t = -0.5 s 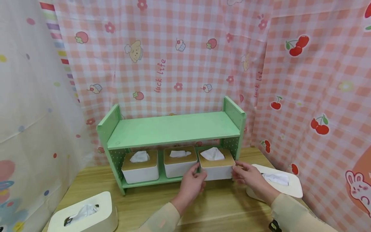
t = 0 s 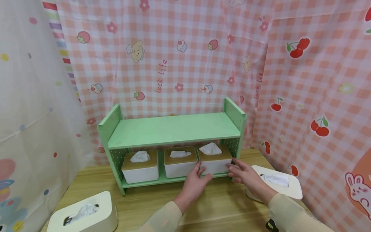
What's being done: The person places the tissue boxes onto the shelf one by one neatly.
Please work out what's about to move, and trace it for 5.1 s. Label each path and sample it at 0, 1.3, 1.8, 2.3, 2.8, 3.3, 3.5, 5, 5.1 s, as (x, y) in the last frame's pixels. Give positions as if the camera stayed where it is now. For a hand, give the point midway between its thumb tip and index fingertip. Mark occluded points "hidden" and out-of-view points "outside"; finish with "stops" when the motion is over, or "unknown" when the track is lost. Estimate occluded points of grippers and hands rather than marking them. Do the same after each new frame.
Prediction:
cream rounded tissue box: (83, 218) (83, 218) (83, 218) (83, 218) (83, 218) (83, 218) (83, 218) (93, 218) (98, 217)
left hand: (205, 164) (193, 174) (168, 185) (154, 189) (130, 188) (102, 189) (96, 191) (71, 212) unknown
right hand: (228, 161) (224, 164) (214, 173) (195, 177) (179, 180) (163, 180) (158, 181) (144, 193) (144, 193)

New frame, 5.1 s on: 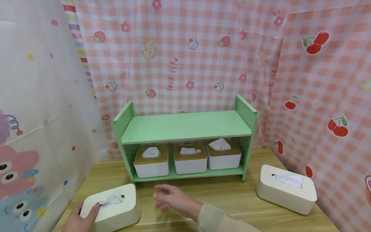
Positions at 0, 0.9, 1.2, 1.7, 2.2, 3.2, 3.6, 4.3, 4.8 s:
cream rounded tissue box: (112, 209) (157, 207) (173, 207) (183, 207) (183, 207) (186, 205) (185, 205) (185, 202) (181, 194)
right hand: (155, 188) (181, 191) (194, 190) (205, 196) (205, 195) (209, 190) (209, 190) (209, 187) (206, 180)

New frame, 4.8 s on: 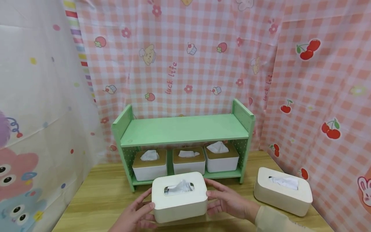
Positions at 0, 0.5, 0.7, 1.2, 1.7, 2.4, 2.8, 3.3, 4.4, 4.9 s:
cream rounded tissue box: (180, 197) (175, 187) (173, 180) (163, 161) (158, 140) (156, 133) (156, 131) (155, 127) (153, 123) (152, 122)
left hand: (154, 192) (148, 184) (144, 178) (133, 162) (131, 141) (132, 134) (133, 129) (132, 125) stops
right hand: (205, 182) (202, 172) (199, 165) (192, 148) (185, 131) (181, 128) (179, 125) (176, 121) (172, 117) (173, 117)

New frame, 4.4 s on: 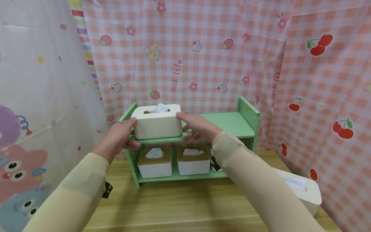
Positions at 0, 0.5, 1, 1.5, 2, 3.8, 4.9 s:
cream rounded tissue box: (297, 190) (297, 190) (297, 190) (297, 190) (297, 190) (256, 194) (227, 196)
left hand: (137, 119) (137, 120) (148, 149) (193, 182) (218, 193) (226, 208) (218, 212)
right hand: (177, 115) (177, 115) (200, 138) (247, 155) (293, 163) (273, 187) (252, 186)

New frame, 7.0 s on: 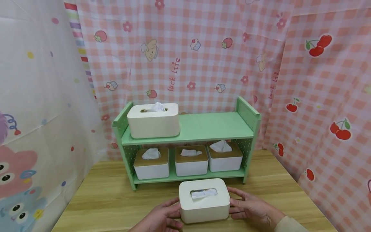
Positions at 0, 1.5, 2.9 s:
cream rounded tissue box: (204, 200) (204, 196) (210, 137)
left hand: (180, 198) (177, 193) (180, 137)
right hand: (225, 190) (227, 187) (236, 132)

